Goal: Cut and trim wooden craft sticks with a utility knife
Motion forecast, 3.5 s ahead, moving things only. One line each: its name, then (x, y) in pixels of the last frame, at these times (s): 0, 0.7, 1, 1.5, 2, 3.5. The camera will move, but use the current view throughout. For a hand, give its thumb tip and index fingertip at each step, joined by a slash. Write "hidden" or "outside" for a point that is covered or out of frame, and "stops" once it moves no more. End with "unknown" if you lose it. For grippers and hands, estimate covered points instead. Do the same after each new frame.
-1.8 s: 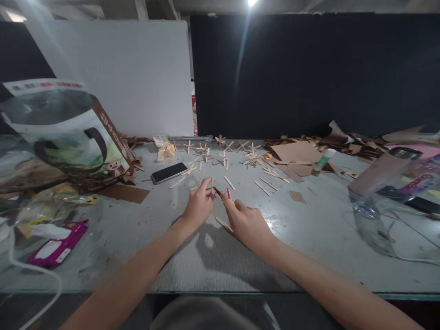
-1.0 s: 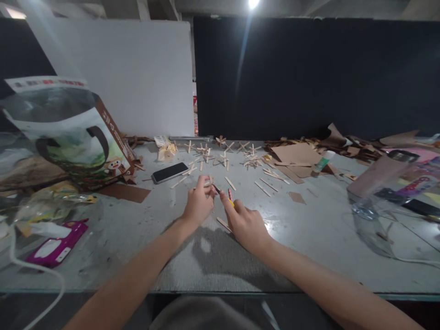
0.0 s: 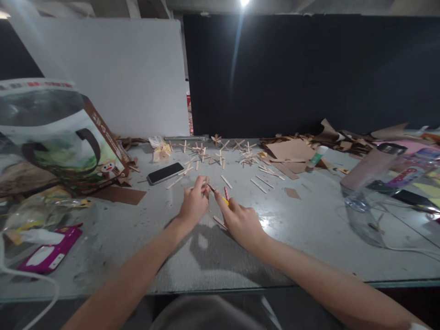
flat wooden craft stick: (206, 184) (205, 185) (206, 183) (210, 183) (213, 185) (214, 187)
left hand: (209, 189)/(209, 183) (209, 188)/(209, 183) (211, 190)/(209, 181) (214, 188)/(215, 180) (214, 191)/(221, 178) (216, 201)/(222, 185)
right hand: (226, 212)/(214, 193) (228, 212)/(213, 193) (222, 213)/(214, 193) (222, 205)/(219, 198) (217, 201)/(219, 209) (216, 205)/(220, 213)

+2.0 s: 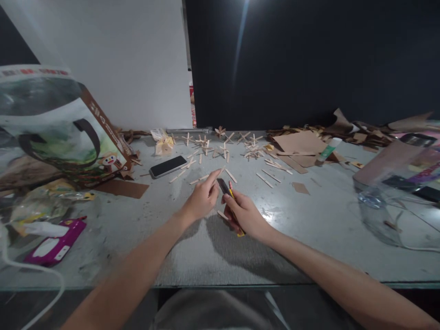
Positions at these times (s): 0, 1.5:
left hand: (218, 185)/(226, 171) (220, 195)/(226, 179)

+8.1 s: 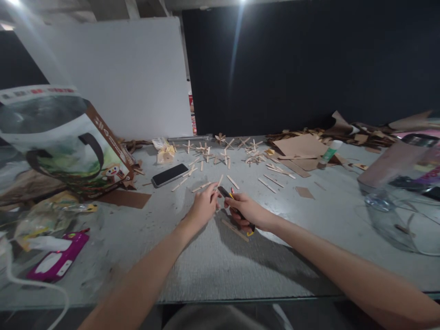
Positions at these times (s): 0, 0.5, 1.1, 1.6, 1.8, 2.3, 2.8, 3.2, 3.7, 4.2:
yellow and black utility knife: (233, 203) (233, 203) (232, 202) (237, 188) (241, 186) (239, 187) (240, 186) (234, 195) stops
flat wooden craft stick: (219, 184) (216, 190) (209, 182) (203, 173) (210, 172) (211, 172) (214, 174) (212, 184) stops
left hand: (217, 193)/(222, 185) (213, 193)/(222, 186) (207, 195)/(221, 185) (210, 176)/(204, 174) (218, 180)/(209, 175) (218, 184)/(211, 179) (222, 183)/(214, 178) (220, 188)/(214, 185) stops
right hand: (223, 198)/(226, 205) (221, 198)/(226, 204) (221, 197)/(225, 203) (229, 190)/(232, 199) (234, 189)/(239, 196) (232, 190)/(238, 197) (233, 189)/(235, 193) (227, 196)/(230, 202) stops

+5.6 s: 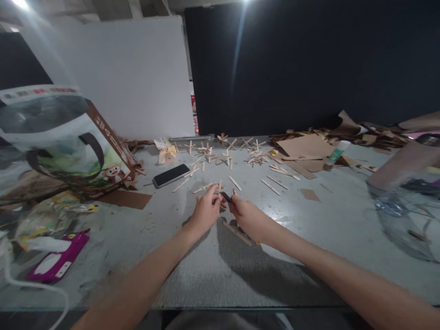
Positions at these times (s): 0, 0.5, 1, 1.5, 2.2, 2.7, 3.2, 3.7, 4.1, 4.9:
yellow and black utility knife: (231, 203) (232, 204) (232, 205) (236, 206) (259, 204) (252, 195) (255, 199) (257, 204) (229, 188) (225, 195)
flat wooden craft stick: (219, 191) (221, 192) (217, 194) (215, 198) (221, 224) (221, 224) (221, 224) (221, 224) (211, 189) (208, 190)
left hand: (222, 198)/(224, 191) (222, 201)/(226, 196) (221, 205)/(225, 195) (224, 201)/(225, 190) (206, 198)/(210, 181) (203, 196)/(209, 185) (204, 196)/(210, 187) (201, 194)/(206, 184) (211, 192)/(211, 181) (217, 193)/(218, 185)
right hand: (232, 207)/(229, 211) (230, 206)/(229, 211) (227, 213)/(225, 217) (228, 205)/(228, 211) (236, 209)/(239, 209) (232, 209)/(240, 208) unknown

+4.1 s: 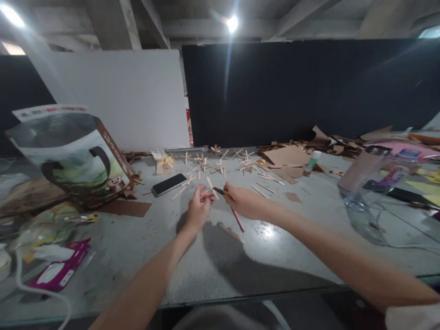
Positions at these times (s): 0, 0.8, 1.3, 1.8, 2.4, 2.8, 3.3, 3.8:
yellow and black utility knife: (224, 193) (221, 200) (223, 201) (221, 199) (221, 202) (222, 207) stops
left hand: (208, 198)/(208, 188) (214, 198)/(215, 192) (217, 203)/(216, 197) (218, 205)/(214, 198) (216, 208)/(215, 199) stops
right hand: (225, 197)/(225, 200) (225, 206)/(218, 202) (226, 204)/(220, 207) (223, 203)/(221, 210) (226, 212)/(226, 218) (224, 216)/(225, 223) stops

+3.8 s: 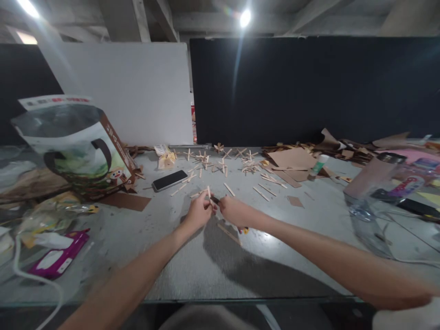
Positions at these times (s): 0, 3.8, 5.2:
yellow and black utility knife: (221, 204) (219, 203) (247, 188)
flat wooden craft stick: (210, 195) (209, 191) (217, 185)
left hand: (213, 207)/(215, 198) (212, 199)/(215, 191) (224, 192)/(216, 195)
right hand: (224, 214)/(225, 221) (217, 210)/(215, 214) (242, 193)/(241, 194)

